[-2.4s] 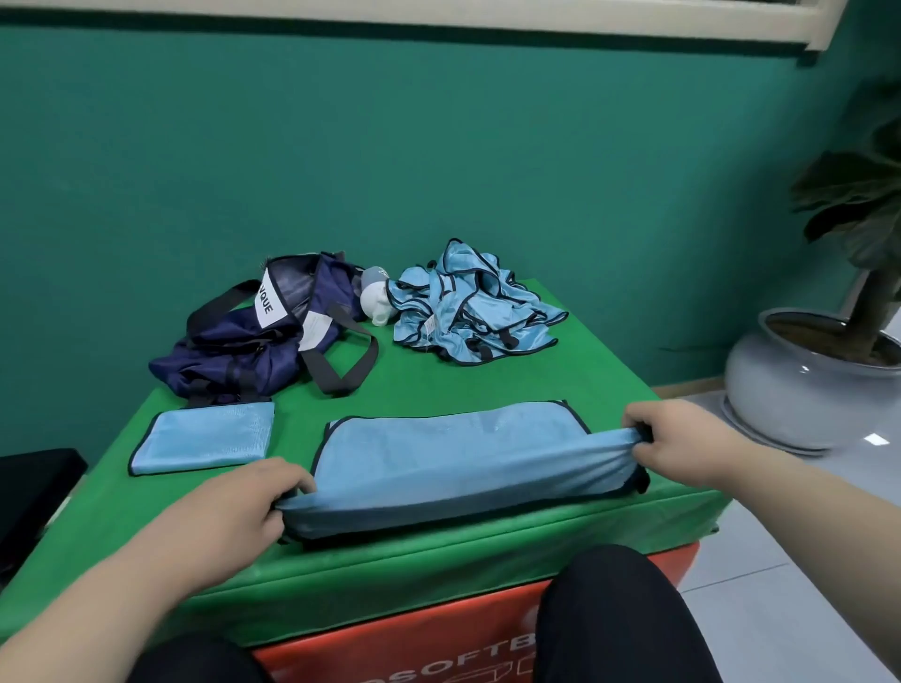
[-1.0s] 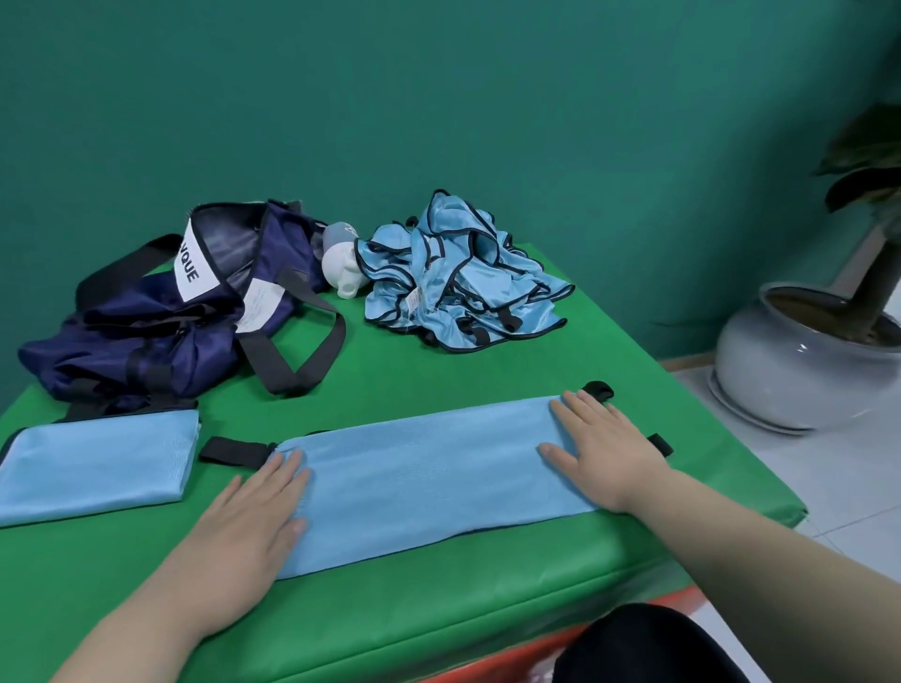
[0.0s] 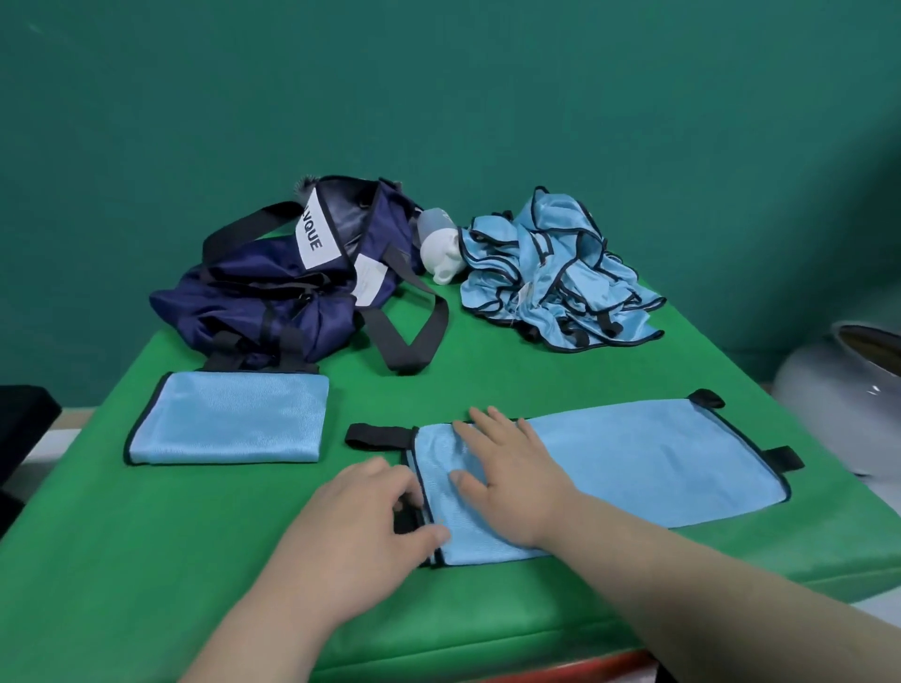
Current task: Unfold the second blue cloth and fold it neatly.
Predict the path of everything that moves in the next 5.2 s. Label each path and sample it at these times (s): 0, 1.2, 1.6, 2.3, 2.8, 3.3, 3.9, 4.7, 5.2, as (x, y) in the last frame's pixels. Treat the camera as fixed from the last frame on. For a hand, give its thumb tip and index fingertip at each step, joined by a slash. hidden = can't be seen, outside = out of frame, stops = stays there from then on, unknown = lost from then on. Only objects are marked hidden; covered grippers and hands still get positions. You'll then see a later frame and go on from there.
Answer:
light blue bib with black trim: (598, 472) (595, 477) (599, 477) (585, 476) (579, 476) (610, 466) (618, 508) outside (677, 542)
left hand: (457, 525)/(421, 510) (413, 487)/(404, 461) (464, 537)/(460, 492) (398, 535)/(430, 418) (358, 498)/(411, 425) (350, 465)/(384, 405) (515, 483)/(499, 417) unknown
right hand: (454, 467)/(457, 415) (454, 468)/(456, 416) (457, 467)/(457, 415) (452, 570)/(445, 528) (438, 564)/(455, 539) (469, 449)/(475, 453) (651, 423)/(650, 428) unknown

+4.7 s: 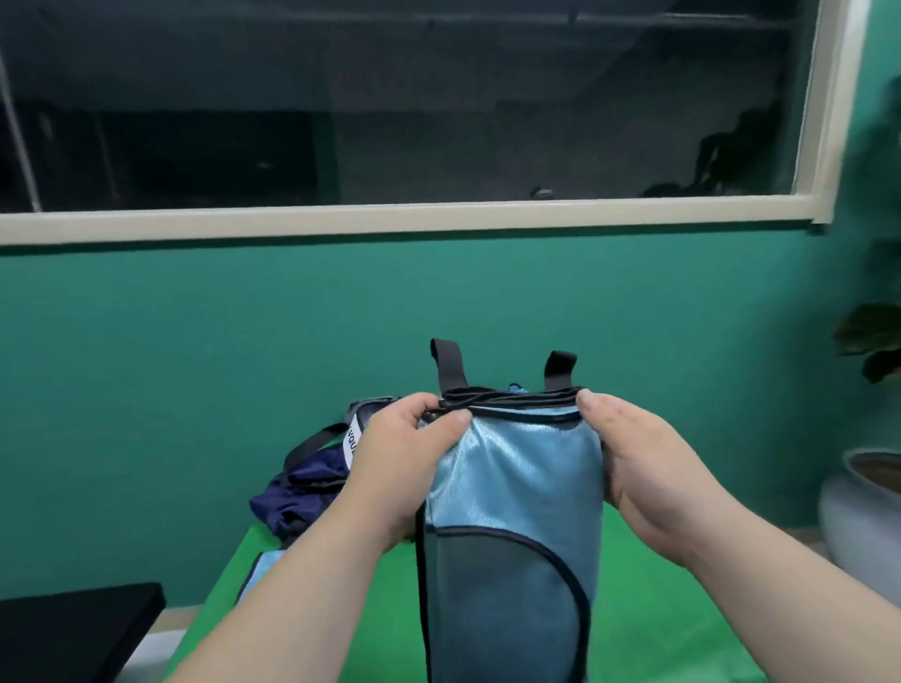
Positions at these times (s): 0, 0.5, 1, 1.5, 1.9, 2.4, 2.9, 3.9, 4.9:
light blue bib with black trim: (510, 577) (495, 598) (489, 574) (497, 594) (506, 594) (507, 598) (503, 599) (495, 599) (489, 588)
left hand: (475, 417)/(471, 416) (443, 483)/(447, 480) (448, 474)/(439, 482) (466, 526)/(463, 504) (553, 664)/(510, 676) (474, 647)/(481, 641) outside/(469, 680) outside outside/(485, 657)
right hand: (568, 389)/(540, 405) (517, 461)/(515, 451) (489, 463)/(492, 465) (502, 488)/(517, 472) (562, 582)/(558, 572) (586, 676)/(578, 658) outside outside/(550, 667) (532, 653)/(547, 638)

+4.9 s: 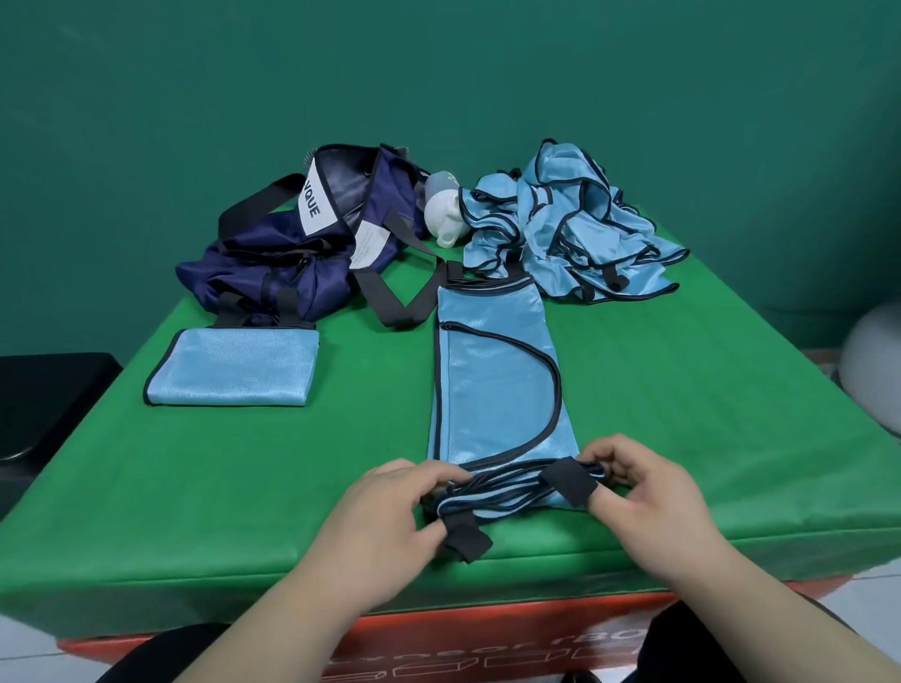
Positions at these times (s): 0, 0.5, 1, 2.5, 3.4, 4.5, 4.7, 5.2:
light blue bib with black trim: (496, 397) (501, 412) (526, 503) (504, 424) (504, 430) (499, 414) (501, 415) (509, 445)
left hand: (444, 527)/(482, 481) (470, 528)/(477, 481) (468, 660)/(480, 621) (429, 339)/(415, 329) (486, 440)/(478, 358) (488, 530)/(483, 479) (470, 490)/(478, 473) (467, 513)/(466, 507)
right hand: (552, 483)/(571, 462) (595, 525)/(599, 499) (632, 646)/(647, 611) (525, 345)/(542, 326) (504, 389)/(499, 343) (567, 468)/(563, 462) (570, 471)/(572, 458) (586, 516)/(578, 503)

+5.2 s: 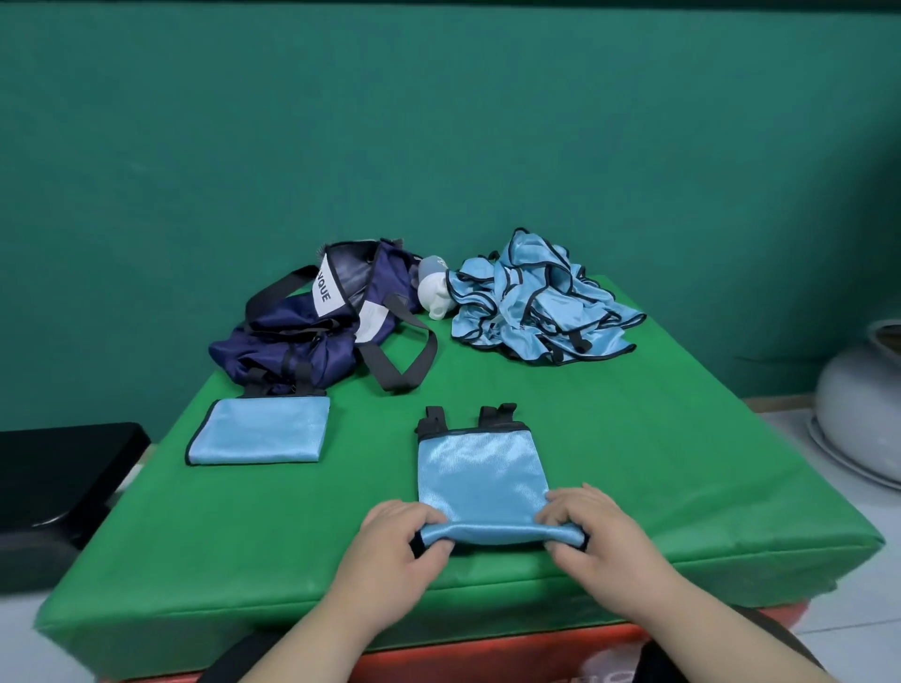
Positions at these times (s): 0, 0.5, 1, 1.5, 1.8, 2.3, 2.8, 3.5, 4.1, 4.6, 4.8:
light blue bib with black trim: (484, 486) (492, 502) (493, 501) (482, 489) (484, 489) (488, 490) (494, 488) (490, 491) (463, 510) (466, 530) (466, 531)
left hand: (451, 544)/(451, 539) (446, 548)/(451, 556) (442, 481)/(436, 488) (438, 451)/(429, 437) (439, 476)/(425, 430) (442, 494)/(432, 423) (481, 503)/(482, 464) (478, 504)/(457, 445) (422, 482)/(433, 450) (422, 492)/(412, 461) (421, 492)/(417, 453)
right hand: (550, 545)/(541, 532) (564, 547)/(570, 543) (540, 477)/(549, 480) (526, 461)/(533, 463) (531, 459)/(535, 456) (536, 454)/(542, 458) (526, 451)/(536, 438) (509, 481)/(529, 432) (503, 481)/(497, 445) (501, 488)/(494, 458) (503, 484)/(493, 457)

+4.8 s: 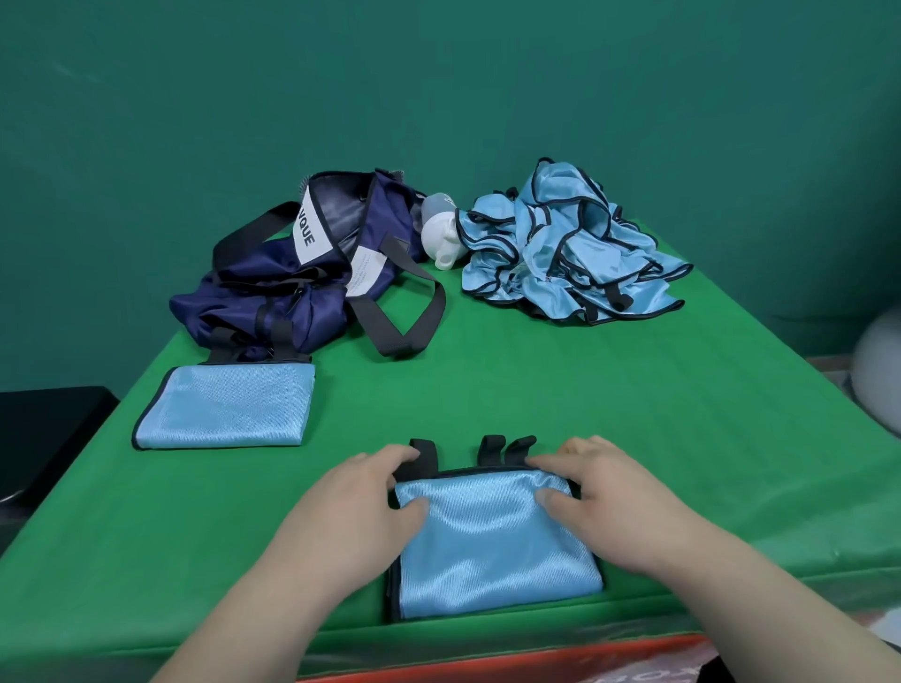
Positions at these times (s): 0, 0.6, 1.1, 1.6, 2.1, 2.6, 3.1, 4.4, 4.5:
light blue bib with black trim: (489, 539) (491, 540) (493, 522) (488, 501) (364, 497) (263, 392) (275, 393) (253, 403) (253, 403)
left hand: (431, 493)/(425, 440) (426, 485)/(432, 448) (426, 473)/(432, 426) (419, 452)/(400, 420) (245, 443)/(246, 416) (170, 347)/(166, 340) (215, 394)/(239, 360) (364, 398)/(372, 349) (417, 402)/(418, 351)
right hand: (535, 479)/(520, 442) (544, 493)/(539, 478) (545, 476)/(541, 451) (549, 454)/(558, 437) (413, 454)/(416, 434) (291, 349)/(288, 342) (227, 400)/(245, 362) (413, 383)/(417, 330) (457, 380)/(460, 331)

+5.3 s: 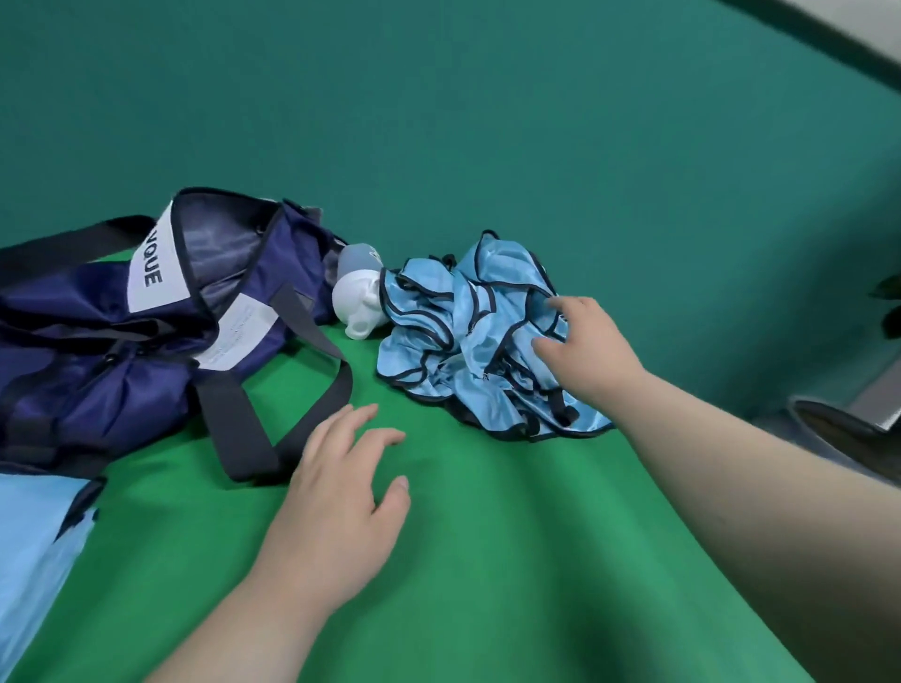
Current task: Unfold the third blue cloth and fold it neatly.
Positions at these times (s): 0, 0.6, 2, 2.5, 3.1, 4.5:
light blue bib with black trim: (514, 345) (512, 335) (524, 558) (523, 568) (521, 573) (509, 613)
left hand: (402, 468)/(402, 432) (401, 479)/(408, 447) outside outside outside outside
right hand: (540, 338)/(549, 301) (542, 287)/(546, 289) outside outside outside outside

